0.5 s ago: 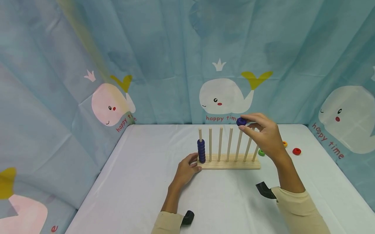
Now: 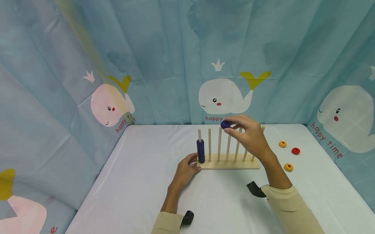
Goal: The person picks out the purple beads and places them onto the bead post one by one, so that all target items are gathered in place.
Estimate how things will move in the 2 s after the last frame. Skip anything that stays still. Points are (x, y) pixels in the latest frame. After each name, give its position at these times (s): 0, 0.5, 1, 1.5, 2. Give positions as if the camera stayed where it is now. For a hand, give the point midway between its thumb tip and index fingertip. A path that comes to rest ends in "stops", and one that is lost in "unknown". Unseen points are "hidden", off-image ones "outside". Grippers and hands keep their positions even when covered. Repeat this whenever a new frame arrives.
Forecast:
purple wooden bead: (225, 125) (216, 127) (207, 127) (201, 127) (199, 137)
right hand: (223, 126) (212, 128) (203, 129) (199, 128) (197, 129)

